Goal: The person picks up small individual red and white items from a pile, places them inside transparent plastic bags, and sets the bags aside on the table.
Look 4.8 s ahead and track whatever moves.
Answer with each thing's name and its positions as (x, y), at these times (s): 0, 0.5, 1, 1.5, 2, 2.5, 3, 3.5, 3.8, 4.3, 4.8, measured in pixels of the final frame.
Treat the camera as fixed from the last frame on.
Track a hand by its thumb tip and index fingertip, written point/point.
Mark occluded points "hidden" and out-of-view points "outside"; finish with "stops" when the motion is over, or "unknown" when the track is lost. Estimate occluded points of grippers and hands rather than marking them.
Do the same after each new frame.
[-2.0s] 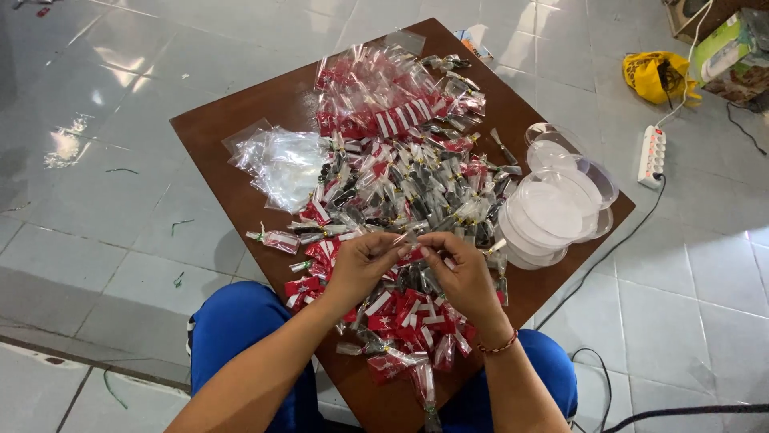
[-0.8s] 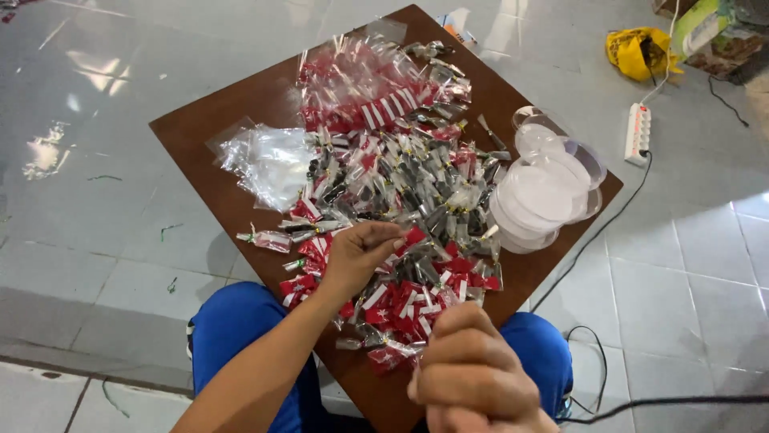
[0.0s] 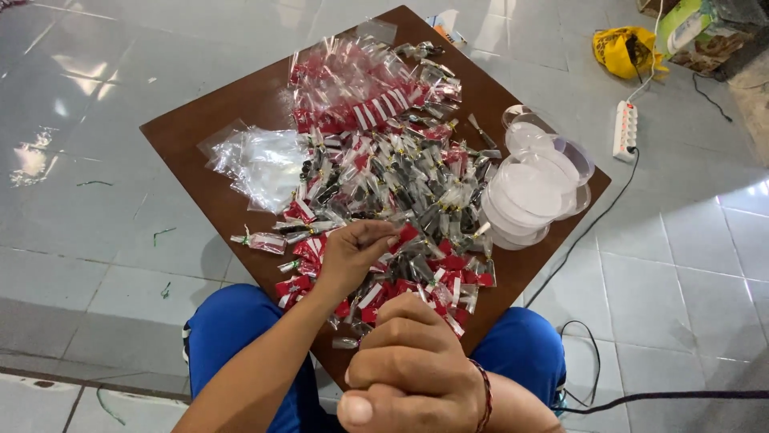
small red and white item: (406, 235) (405, 232) (402, 231) (405, 230) (392, 221) (401, 243) (399, 235) (406, 229) (402, 234) stops
left hand: (392, 240)/(394, 227) (391, 240)/(394, 226) (393, 236)/(390, 218) (395, 236)/(391, 218) (383, 228)/(386, 214) (400, 241)/(397, 222) (389, 234)/(384, 209) (400, 239)/(399, 227) stops
right hand: (351, 411)/(343, 395) (352, 416)/(352, 411) (416, 325)/(423, 359) (421, 231)/(414, 205) (399, 231)/(393, 196) (399, 246)/(409, 241) (405, 236)/(406, 238) (406, 234)/(408, 233) (403, 234)/(407, 229) (406, 234)/(413, 224) (419, 230)/(417, 233)

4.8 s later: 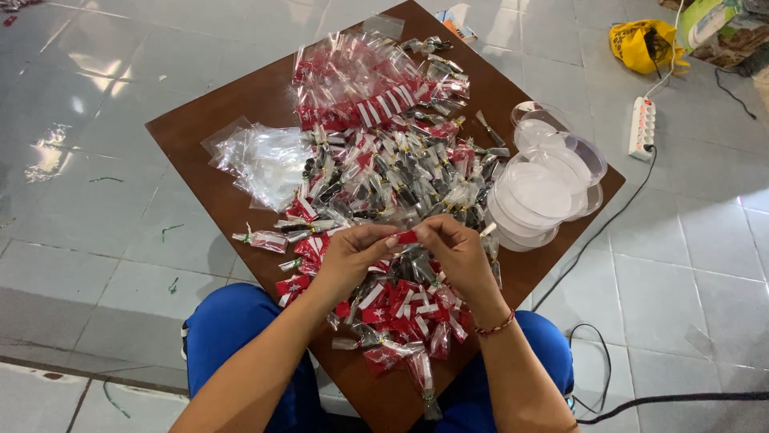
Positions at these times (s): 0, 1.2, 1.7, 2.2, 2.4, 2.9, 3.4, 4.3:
small transparent plastic bag: (404, 230) (400, 238) (392, 224) (390, 222) (400, 226) (404, 226) (406, 229) (416, 237)
small red and white item: (406, 237) (398, 244) (380, 222) (377, 221) (383, 225) (390, 227) (392, 229) (401, 242)
small red and white item: hidden hidden hidden (424, 232) (448, 213) (445, 207) (419, 220) (414, 225)
left hand: (396, 240)/(397, 225) (393, 235)/(394, 222) (373, 218)/(371, 210) (369, 215)/(368, 208) (374, 220)/(374, 211) (380, 225)/(380, 213) (385, 227)/(385, 215) (394, 241)/(393, 227)
right hand: (419, 230)/(417, 233) (406, 245)/(403, 244) (403, 296)/(405, 281) (434, 228)/(430, 227) (461, 209)/(454, 211) (457, 213)/(456, 201) (429, 229)/(439, 214) (426, 229)/(439, 217)

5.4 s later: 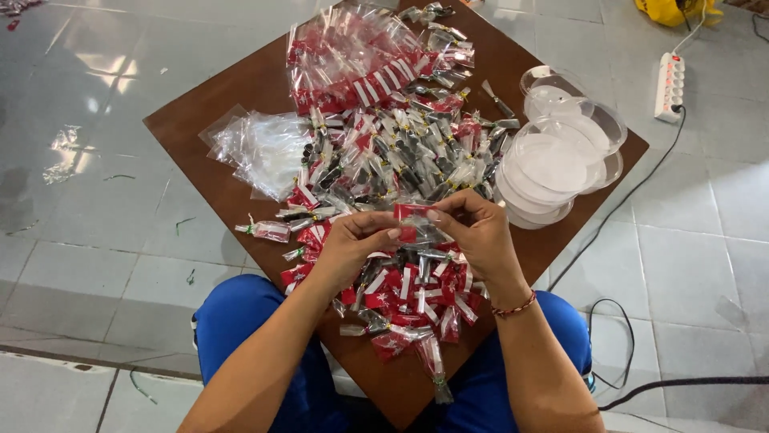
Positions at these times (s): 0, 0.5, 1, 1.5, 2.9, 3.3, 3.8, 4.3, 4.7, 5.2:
small transparent plastic bag: (421, 226) (419, 228) (419, 232) (420, 237) (397, 207) (377, 190) (369, 190) stops
small red and white item: (407, 235) (407, 235) (410, 242) (413, 244) (391, 215) (370, 203) stops
small red and white item: (410, 212) (406, 214) (404, 222) (402, 226) (386, 201) (364, 187) stops
left hand: (399, 233)/(398, 216) (398, 232)/(399, 217) (406, 239)/(408, 222) (406, 243)/(410, 226) (381, 209)/(386, 203) (357, 196)/(360, 191) (351, 194)/(352, 189) (355, 197)/(351, 189) stops
right hand: (425, 215)/(433, 208) (425, 217)/(431, 205) (423, 224)/(419, 204) (421, 228)/(419, 210) (403, 229)/(389, 211) (405, 241)/(401, 223) (417, 217)/(428, 165) (398, 256)/(394, 227) (413, 223)/(415, 213) (386, 250)/(389, 242)

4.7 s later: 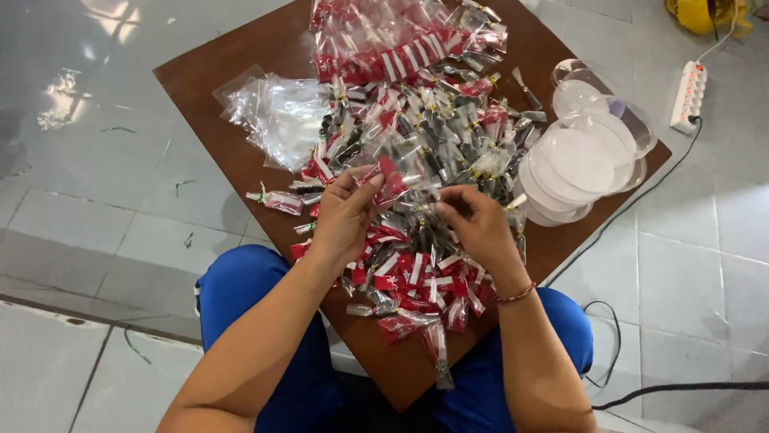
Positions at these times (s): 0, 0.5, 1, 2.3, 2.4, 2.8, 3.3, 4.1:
small transparent plastic bag: (396, 172) (394, 171) (397, 169) (404, 187) (410, 187) (416, 194) (425, 191) (427, 194)
small red and white item: (390, 186) (391, 183) (391, 182) (403, 189) (406, 191) (407, 194) (411, 200) (412, 206)
small red and white item: (384, 167) (383, 166) (380, 165) (393, 175) (399, 176) (405, 186) (408, 189) (410, 194)
small red and white item: hidden hidden (397, 220) (450, 190) (459, 185) (461, 181) (471, 172) (446, 184)
left hand: (379, 178)/(376, 168) (381, 177)/(375, 168) (378, 176)/(371, 168) (389, 181)/(384, 173) (393, 180)/(390, 175) (395, 186)/(397, 178) (391, 185)/(391, 180) (402, 186)/(403, 181)
right hand: (434, 208)/(436, 198) (402, 233)/(406, 225) (396, 227)/(396, 222) (465, 187)/(458, 180) (476, 183)/(470, 174) (479, 183)/(482, 167) (481, 183)/(480, 173) (461, 190)/(464, 180)

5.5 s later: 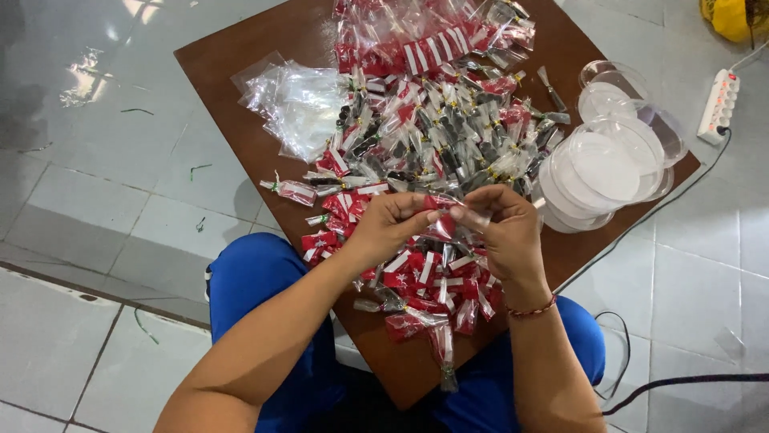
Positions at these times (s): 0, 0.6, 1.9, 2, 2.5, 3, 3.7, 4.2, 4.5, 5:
left hand: (437, 214)/(444, 205) (443, 213)/(439, 219) (447, 229)/(446, 215) (445, 230)/(446, 216) (434, 219)/(439, 212) (430, 214)/(435, 214) (431, 207)/(436, 193) (441, 221)/(441, 203) (427, 213)/(423, 206) (441, 221)/(437, 206)
right hand: (451, 211)/(468, 197) (448, 208)/(452, 204) (448, 219)/(448, 206) (453, 212)/(453, 206) (453, 216)/(450, 204) (445, 217)/(444, 201) (453, 204)/(453, 196) (449, 210)/(452, 198) (446, 227)/(448, 197) (447, 221)/(449, 204)

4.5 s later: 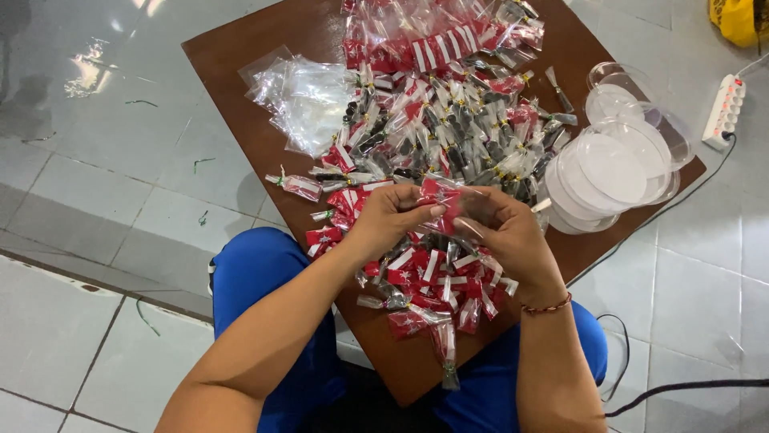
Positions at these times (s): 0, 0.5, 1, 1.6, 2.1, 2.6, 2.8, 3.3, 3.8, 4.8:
small transparent plastic bag: (451, 207) (451, 206) (442, 224) (442, 208) (454, 205) (443, 172) (450, 184) (440, 198) (437, 142) (422, 22)
left hand: (433, 210)/(429, 203) (447, 218)/(443, 203) (437, 233)/(445, 198) (436, 209)/(432, 194) (441, 205)/(442, 196) (423, 184)/(422, 174) (430, 198)/(432, 188) (429, 201)/(427, 174) (419, 157)/(420, 147) (441, 54)/(433, 39)
right hand: (452, 224)/(455, 194) (453, 218)/(456, 202) (448, 239)/(442, 217) (450, 214)/(453, 194) (471, 203)/(467, 201) (482, 204)/(478, 193) (463, 215)/(471, 178) (464, 210)/(455, 204) (489, 194)/(488, 183) (455, 213)/(450, 203)

